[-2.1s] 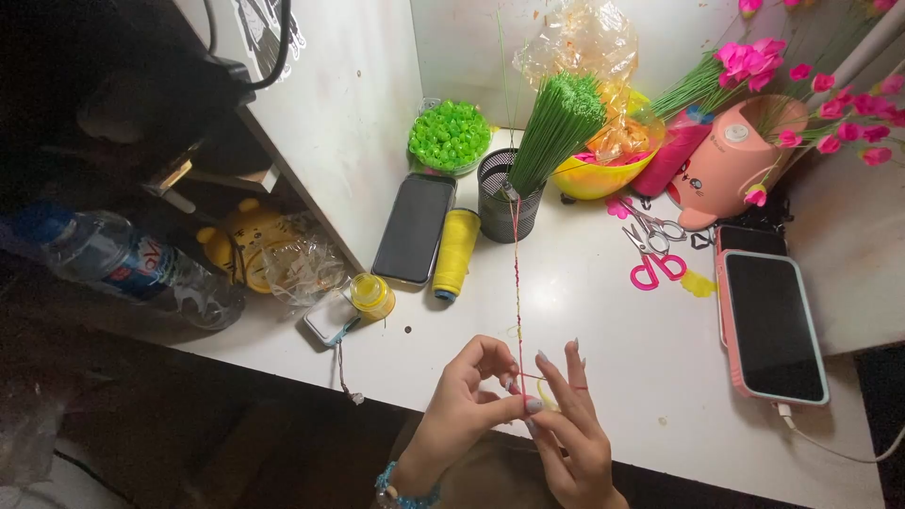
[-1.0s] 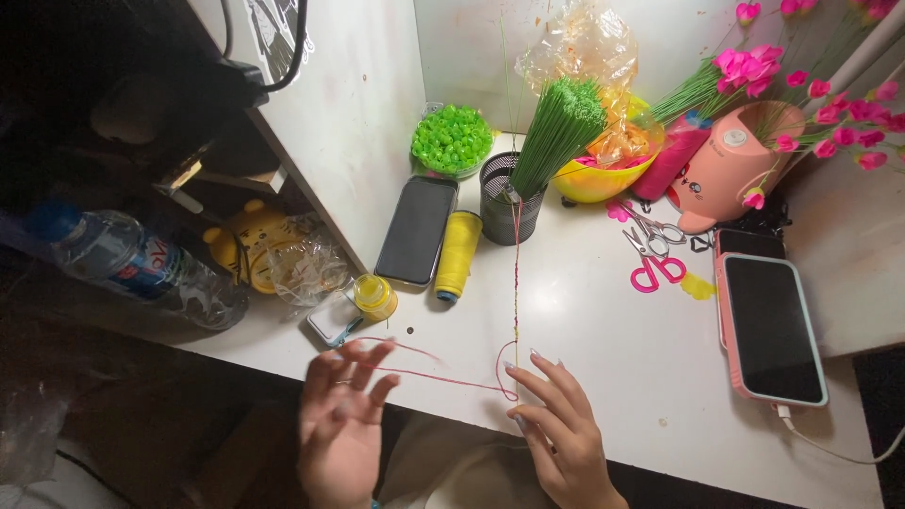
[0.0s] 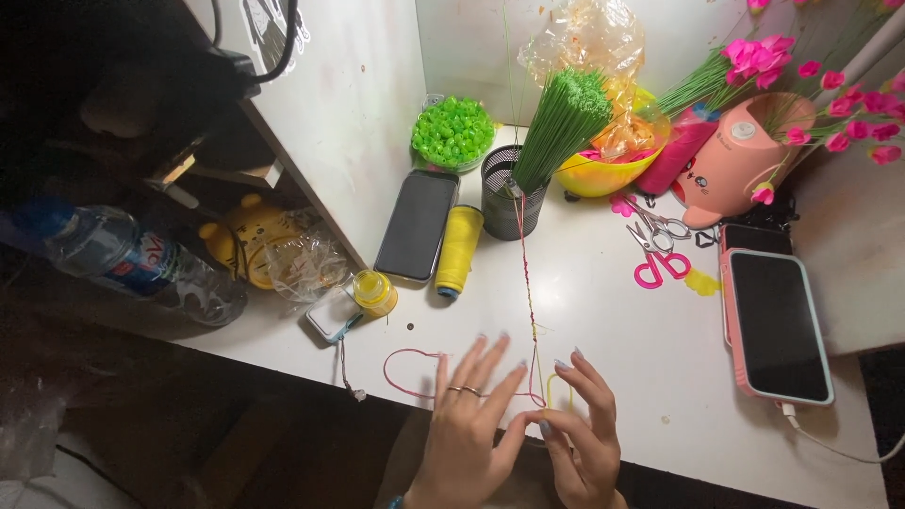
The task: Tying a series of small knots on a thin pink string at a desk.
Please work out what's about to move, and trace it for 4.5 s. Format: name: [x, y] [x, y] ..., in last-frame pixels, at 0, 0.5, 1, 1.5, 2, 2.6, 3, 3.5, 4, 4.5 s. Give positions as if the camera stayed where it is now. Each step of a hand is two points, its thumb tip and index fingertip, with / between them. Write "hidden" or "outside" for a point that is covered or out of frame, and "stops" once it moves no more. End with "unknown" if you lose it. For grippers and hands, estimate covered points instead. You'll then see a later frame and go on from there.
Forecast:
left hand: [523, 415]/[528, 369] [497, 379]/[499, 379] [482, 377]/[477, 400] [484, 370]/[480, 393] [463, 368]/[459, 390] [452, 362]/[451, 375] [482, 363]/[481, 366] [524, 349]/[523, 339] [532, 352]/[518, 332] [519, 348]/[495, 336]

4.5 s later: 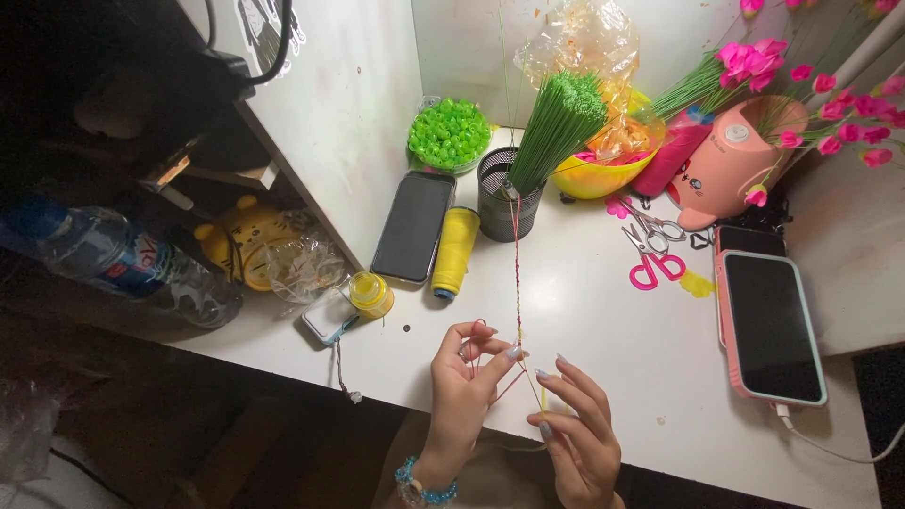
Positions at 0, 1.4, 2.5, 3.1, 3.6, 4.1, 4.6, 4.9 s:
pink and yellow knotted string: [519, 339] [517, 335] [524, 335] [520, 336] [531, 339] [534, 342] [531, 344] [535, 360]
left hand: [516, 348]/[492, 336] [514, 341]/[514, 309] [504, 331]/[506, 298] [493, 327]/[492, 295] [476, 340]/[469, 315] [424, 402]/[408, 384] [530, 369]/[533, 363] [533, 379]/[534, 381]

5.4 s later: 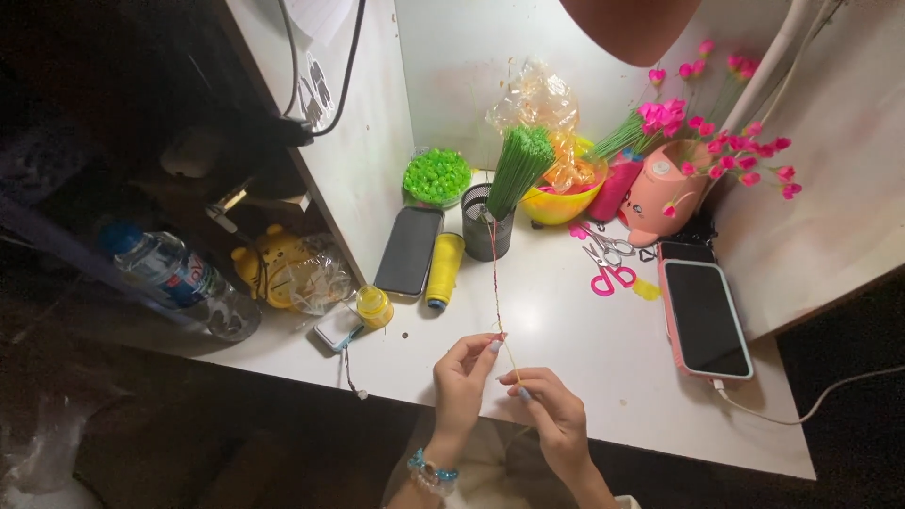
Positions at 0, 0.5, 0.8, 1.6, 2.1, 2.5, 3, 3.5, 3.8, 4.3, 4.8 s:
pink and yellow knotted string: [499, 322] [489, 325] [485, 325] [509, 340] [497, 335] [501, 340] [490, 342] [489, 336] [494, 339] [502, 334] [509, 329]
left hand: [494, 346]/[500, 341] [490, 347]/[498, 343] [467, 355]/[476, 363] [531, 385]/[525, 351] [499, 362]/[503, 343] [510, 379]/[497, 351] [462, 361]/[453, 349] [315, 400]/[303, 375] [180, 453]/[119, 463] [480, 382]/[473, 347] [503, 384]/[510, 385]
right hand: [527, 393]/[508, 395] [515, 391]/[497, 392] [525, 382]/[508, 389] [520, 398]/[501, 396] [512, 409]/[498, 407] [510, 403]/[498, 404] [498, 402]/[487, 407] [502, 395]/[493, 404] [502, 388]/[495, 394] [514, 383]/[501, 389] [521, 390]/[507, 393]

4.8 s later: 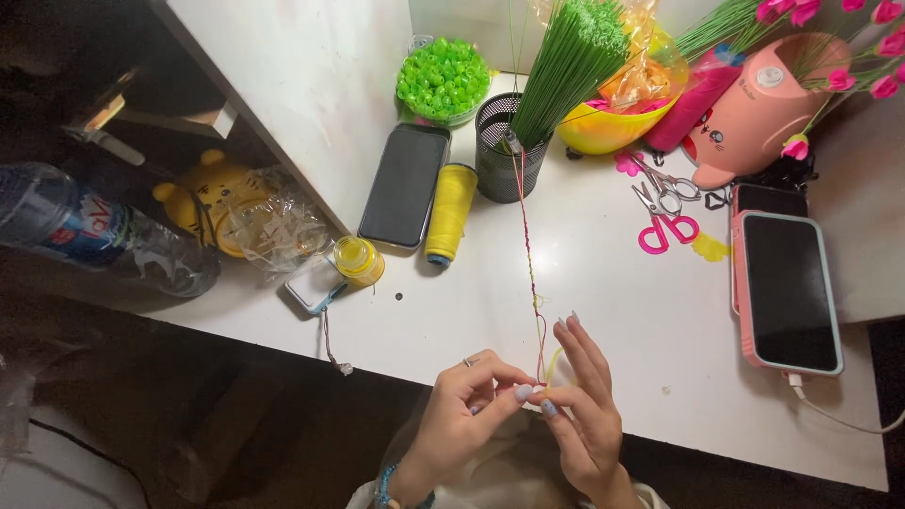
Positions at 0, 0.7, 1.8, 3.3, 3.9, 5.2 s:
left hand: [525, 389]/[534, 389] [519, 372]/[523, 380] [512, 303]/[513, 312] [491, 285]/[490, 298] [455, 279]/[466, 267] [521, 332]/[549, 307]

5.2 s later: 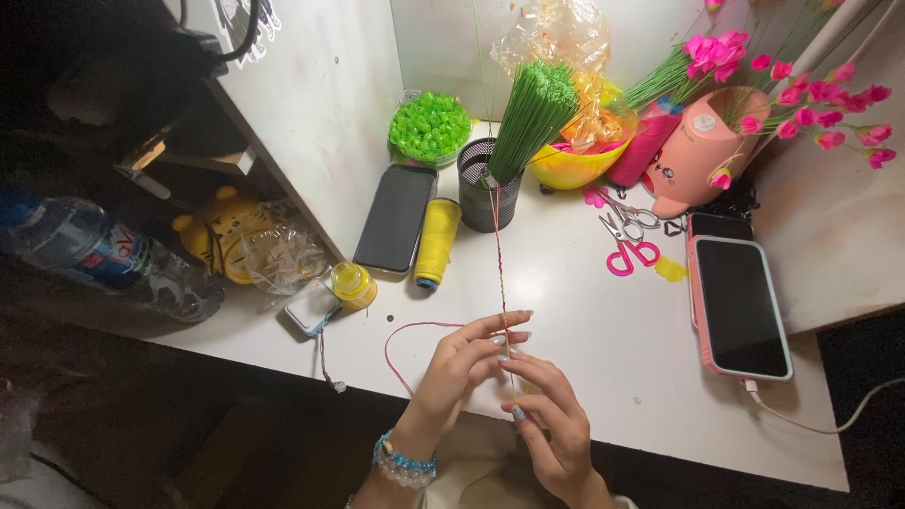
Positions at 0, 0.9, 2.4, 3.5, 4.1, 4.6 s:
pink and yellow knotted string: [505, 325] [506, 330] [477, 326] [495, 328] [491, 331] [490, 336]
left hand: [498, 340]/[524, 319] [497, 341]/[514, 348] [456, 392]/[461, 392] [502, 372]/[504, 345] [487, 381]/[473, 353] [247, 406]/[241, 391]

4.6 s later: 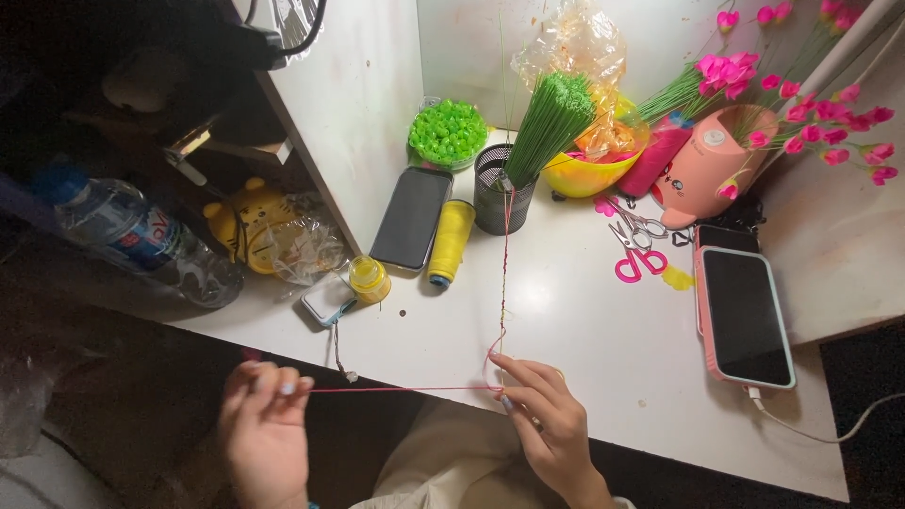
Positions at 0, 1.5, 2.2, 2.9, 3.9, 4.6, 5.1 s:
left hand: [267, 387]/[262, 372] [453, 383]/[457, 405] [517, 369]/[466, 370] [489, 366]/[448, 379] [466, 263]/[424, 295] [447, 200]/[425, 233] [445, 199]/[413, 235]

